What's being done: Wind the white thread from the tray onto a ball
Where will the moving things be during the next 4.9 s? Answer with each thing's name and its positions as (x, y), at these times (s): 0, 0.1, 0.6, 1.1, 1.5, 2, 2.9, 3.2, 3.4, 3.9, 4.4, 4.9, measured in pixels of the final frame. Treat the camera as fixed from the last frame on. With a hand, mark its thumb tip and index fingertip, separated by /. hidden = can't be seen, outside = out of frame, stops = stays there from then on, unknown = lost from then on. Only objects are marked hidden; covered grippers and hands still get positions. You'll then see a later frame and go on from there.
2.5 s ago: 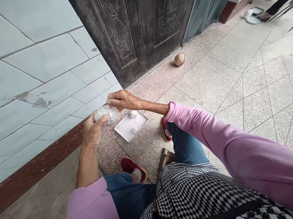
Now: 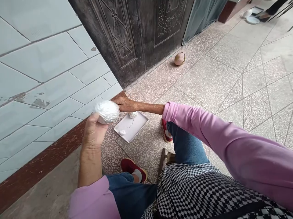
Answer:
large white thread ball: (107, 112) (109, 113) (107, 113) (110, 114) (100, 114) (113, 115) (115, 115) (101, 111) (97, 111) (107, 114) (114, 116) (115, 116)
left hand: (100, 111)/(102, 107) (105, 111)/(104, 105) (103, 107)/(103, 105) (107, 111)/(105, 109) (101, 111)/(94, 111) (114, 111)/(111, 108) (113, 113)/(110, 108) (98, 111)/(97, 107) (100, 111)/(90, 109) (109, 113)/(101, 109) (115, 114)/(109, 109) (114, 113)/(111, 107)
right hand: (113, 108)/(115, 111) (117, 109)/(117, 112) (118, 113)/(120, 115) (121, 114)/(120, 115) (110, 124)/(114, 129) (107, 103)/(115, 107) (112, 99)/(119, 103) (114, 110)/(118, 114) (111, 123)/(116, 126) (106, 106)/(113, 109) (107, 103)/(113, 106) (107, 104)/(112, 106)

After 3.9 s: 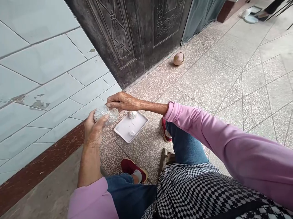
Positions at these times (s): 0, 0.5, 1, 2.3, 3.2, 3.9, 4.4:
large white thread ball: (106, 115) (113, 116) (115, 116) (106, 115) (90, 113) (104, 114) (114, 114)
left hand: (108, 113)/(100, 110) (114, 115)/(108, 109) (113, 114)/(110, 108) (105, 111)/(100, 108) (77, 109)/(86, 106) unknown
right hand: (105, 107)/(113, 110) (106, 104)/(112, 106) (107, 105)/(111, 106) (104, 107)/(112, 110) (108, 113)/(113, 116) (101, 111)/(107, 115) (104, 94)/(112, 97)

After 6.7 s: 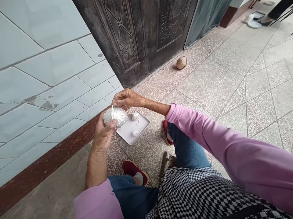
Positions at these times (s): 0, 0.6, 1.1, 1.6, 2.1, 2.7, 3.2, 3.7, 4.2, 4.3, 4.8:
large white thread ball: (115, 117) (112, 114) (113, 113) (106, 110) (107, 110) (99, 115) (106, 113) (95, 116) (98, 113) (96, 113) (88, 114)
left hand: (119, 118)/(112, 110) (114, 115)/(105, 107) (117, 117)/(105, 107) (107, 112)/(98, 106) (112, 113)/(98, 105) (105, 114)/(90, 110) (110, 113)/(103, 110) (92, 113)/(92, 112) (97, 116)/(95, 112) (99, 116)/(94, 111) (83, 117)/(88, 113)
right hand: (106, 104)/(115, 105) (107, 101)/(114, 102) (107, 101)/(114, 102) (110, 105)/(115, 107) (110, 107)/(116, 111) unknown

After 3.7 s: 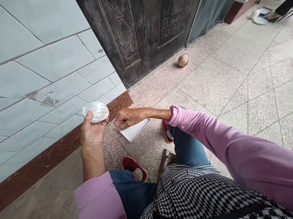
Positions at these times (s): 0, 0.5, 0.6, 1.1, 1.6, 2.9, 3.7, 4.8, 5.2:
large white thread ball: (96, 113) (98, 109) (96, 109) (88, 110) (98, 113) (104, 112) hidden (94, 113) (105, 114)
left hand: (92, 110)/(93, 108) (97, 112)/(95, 108) (99, 112)/(95, 108) (83, 113)/(88, 110) (104, 113)/(93, 109) (98, 110)/(103, 107) unknown

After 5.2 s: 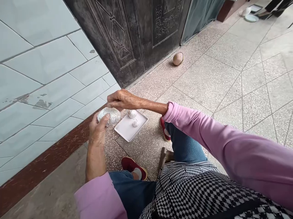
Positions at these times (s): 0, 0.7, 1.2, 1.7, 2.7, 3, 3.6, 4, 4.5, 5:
large white thread ball: (101, 115) (115, 115) (98, 115) (97, 117) (104, 115) (108, 115) (97, 115) (99, 112) (114, 116) (113, 117)
right hand: (107, 106)/(115, 108) (105, 104)/(114, 102) (106, 106)/(112, 108) (105, 121)/(112, 122) (103, 103)/(111, 106) (108, 105)/(112, 107) (110, 114)/(114, 117) (108, 117)/(115, 118) (107, 107)/(117, 107) (107, 102)/(117, 100)

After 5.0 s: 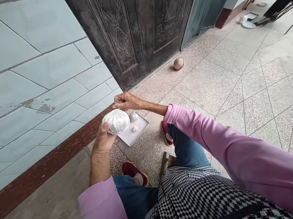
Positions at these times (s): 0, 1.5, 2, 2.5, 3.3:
large white thread ball: (115, 122) (115, 120) (109, 120) (96, 119) (113, 119)
left hand: (108, 120)/(114, 111) (115, 118)/(112, 113) (107, 121)/(107, 112) (85, 117)/(93, 116) (111, 117)/(110, 113)
right hand: (110, 106)/(120, 104) (109, 111)/(117, 112) (102, 106)/(115, 108) (109, 120)/(114, 123) (106, 110)/(116, 109)

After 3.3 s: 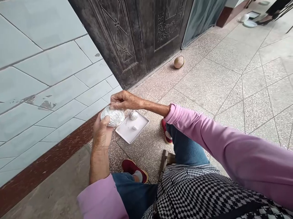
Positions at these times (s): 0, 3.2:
left hand: (111, 114)/(110, 110) (109, 121)/(112, 110)
right hand: (106, 107)/(116, 106) (97, 107)/(113, 105)

